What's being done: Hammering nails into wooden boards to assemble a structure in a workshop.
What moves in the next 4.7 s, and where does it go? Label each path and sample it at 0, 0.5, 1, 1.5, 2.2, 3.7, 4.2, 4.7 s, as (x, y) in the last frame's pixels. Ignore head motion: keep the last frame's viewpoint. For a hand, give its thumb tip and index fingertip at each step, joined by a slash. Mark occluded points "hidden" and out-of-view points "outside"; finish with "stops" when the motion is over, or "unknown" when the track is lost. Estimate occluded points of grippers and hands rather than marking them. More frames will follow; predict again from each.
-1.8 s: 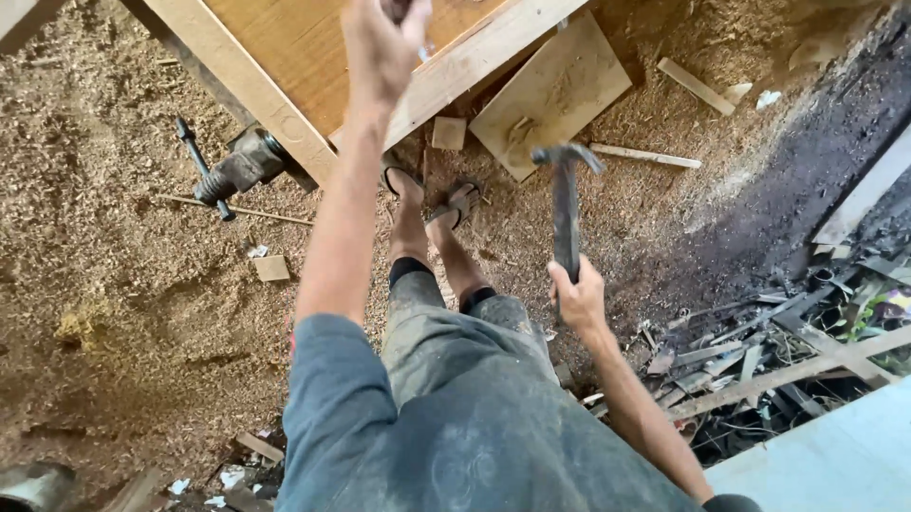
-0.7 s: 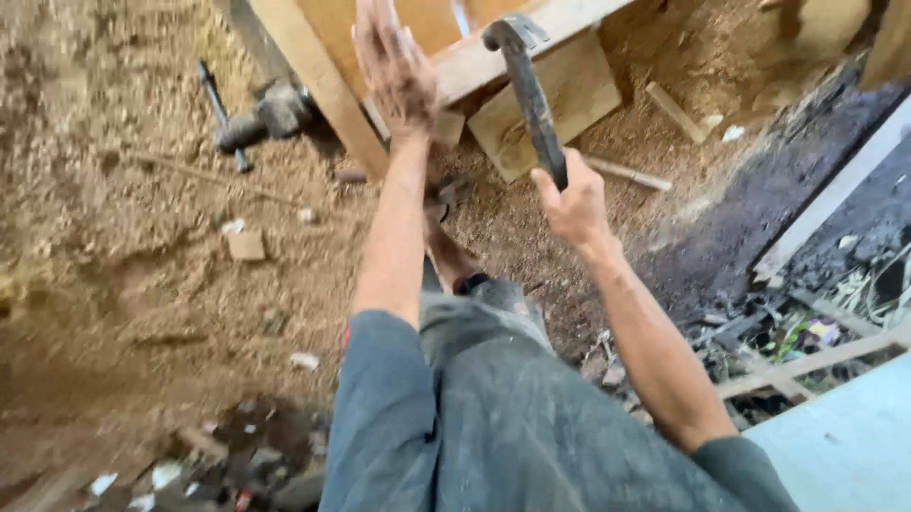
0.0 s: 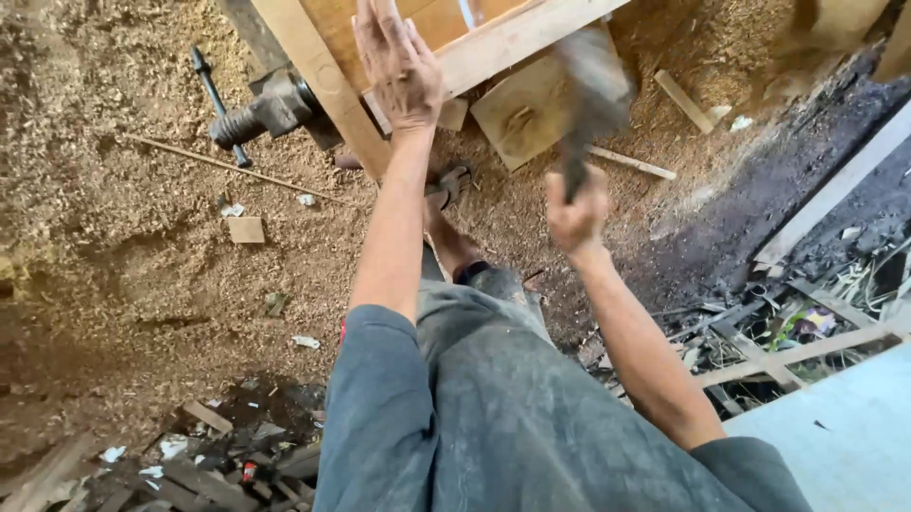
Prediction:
claw hammer with dark handle: (584, 117) (583, 140) (570, 292) (509, 207) (665, 212) (530, 184) (572, 293) (552, 257)
left hand: (402, 24)/outside outside outside (380, 112)/(361, 84) (362, 126)/(345, 101) (355, 99)/(330, 67) unknown
right hand: (561, 179)/(564, 176) (559, 207)/(565, 207) (551, 324)/(549, 337) (519, 265)/(524, 257) (532, 276)/(539, 263) (498, 237)/(507, 230) (548, 314)/(555, 331) (539, 288)/(539, 300)

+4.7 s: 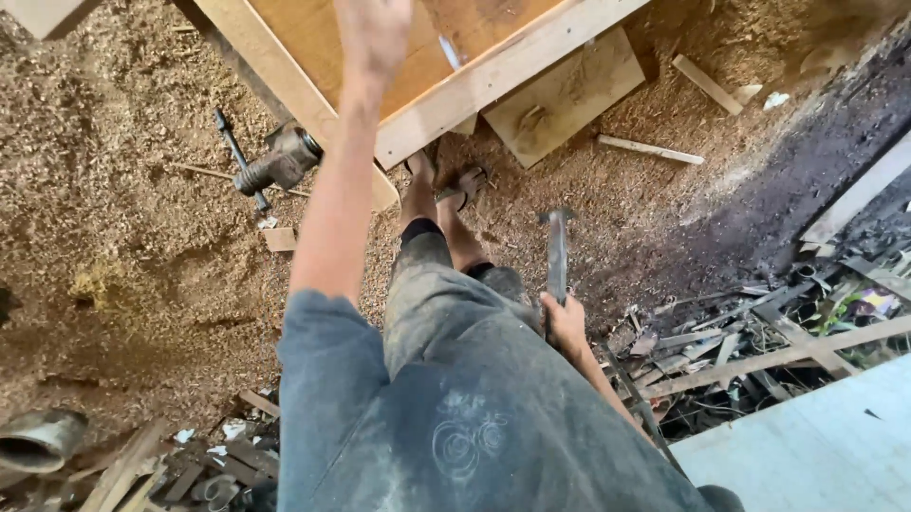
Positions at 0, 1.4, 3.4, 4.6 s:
claw hammer with dark handle: (557, 263) (524, 128) (571, 256) (470, 140)
left hand: (417, 16)/(421, 0) (371, 101)/(351, 64) outside (357, 132)/(332, 100)
right hand: (545, 293)/(545, 305) (510, 212)/(520, 203) (554, 291)/(558, 305) (497, 201)/(506, 199)

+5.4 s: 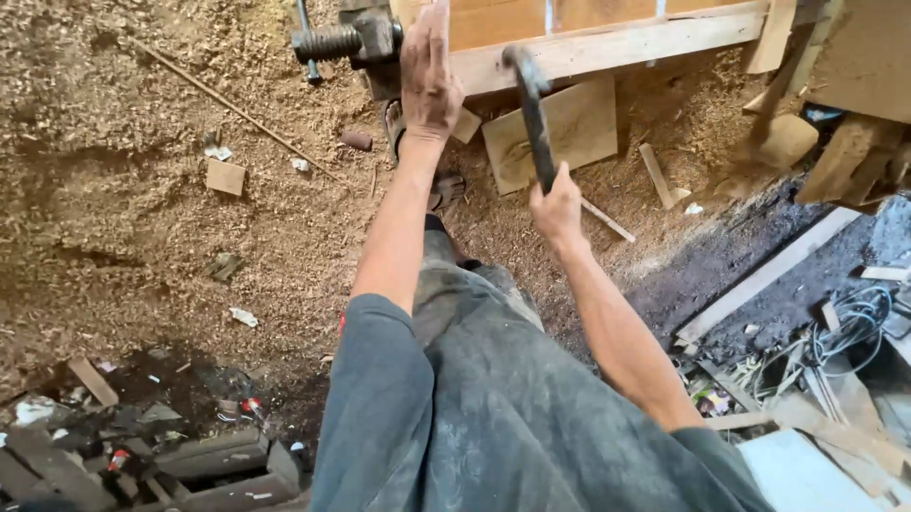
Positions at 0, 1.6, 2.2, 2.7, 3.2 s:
claw hammer with dark handle: (535, 122) (550, 288) (669, 132) (876, 224) (690, 150)
right hand: (534, 183)/(542, 185) (529, 302)/(529, 307) (631, 198)/(691, 169) (737, 204)/(740, 202) (643, 184)/(631, 193)

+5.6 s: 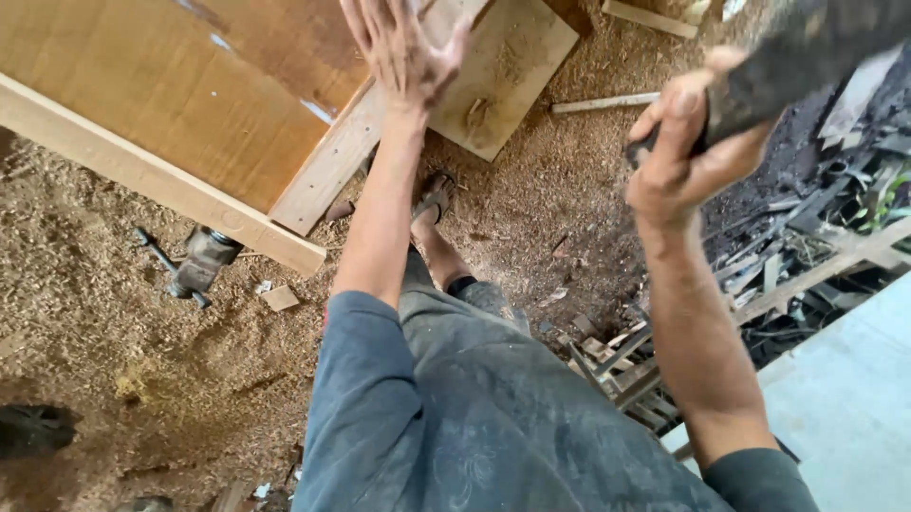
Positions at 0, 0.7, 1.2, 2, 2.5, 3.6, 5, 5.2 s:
claw hammer with dark handle: (790, 68) (573, 29) (586, 161) (501, 263) (319, 240) outside outside outside
left hand: (473, 12)/outside (435, 21)/outside (437, 10)/outside outside outside outside outside outside
right hand: (700, 97)/(720, 59) (557, 83)/(573, 85) (558, 214)/(559, 220) (457, 305)/(463, 315) (251, 295)/(259, 289) outside outside outside

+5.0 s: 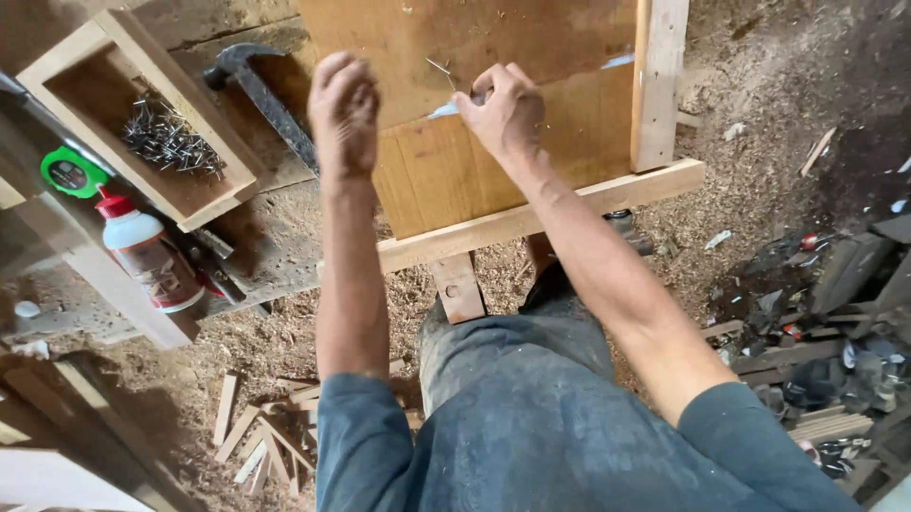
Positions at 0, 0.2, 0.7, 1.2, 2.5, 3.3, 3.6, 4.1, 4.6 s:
left hand: (365, 66)/(352, 64) (205, 130)/(190, 128) (460, 84)/(432, 34) (441, 64)/(443, 64) (463, 36)/outside (545, 35)/(529, 6) (583, 264)/(571, 258) (548, 213)/(544, 216) (593, 214)/(592, 216)
right hand: (458, 96)/(479, 96) (458, 93)/(467, 103) (482, 191)/(483, 175) (499, 191)/(501, 175) (532, 234)/(527, 222) (743, 234)/(735, 225) (677, 254)/(679, 225) (603, 258)/(596, 266) (606, 247)/(613, 260)

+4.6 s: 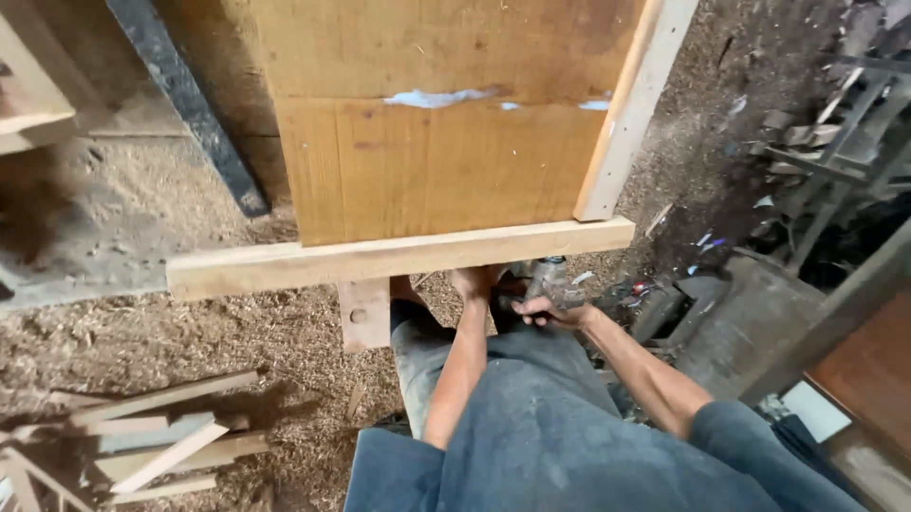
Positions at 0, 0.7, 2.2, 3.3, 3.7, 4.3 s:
left hand: (500, 260)/(498, 263) (475, 264)/(469, 258) (613, 44)/outside (289, 109)/(283, 98) (343, 156)/(288, 144) (459, 396)/(429, 389)
right hand: (516, 304)/(519, 317) (516, 308)/(517, 310) (574, 309)/(565, 307) (574, 320)/(568, 314) (553, 309)/(551, 305) (600, 314)/(587, 314)

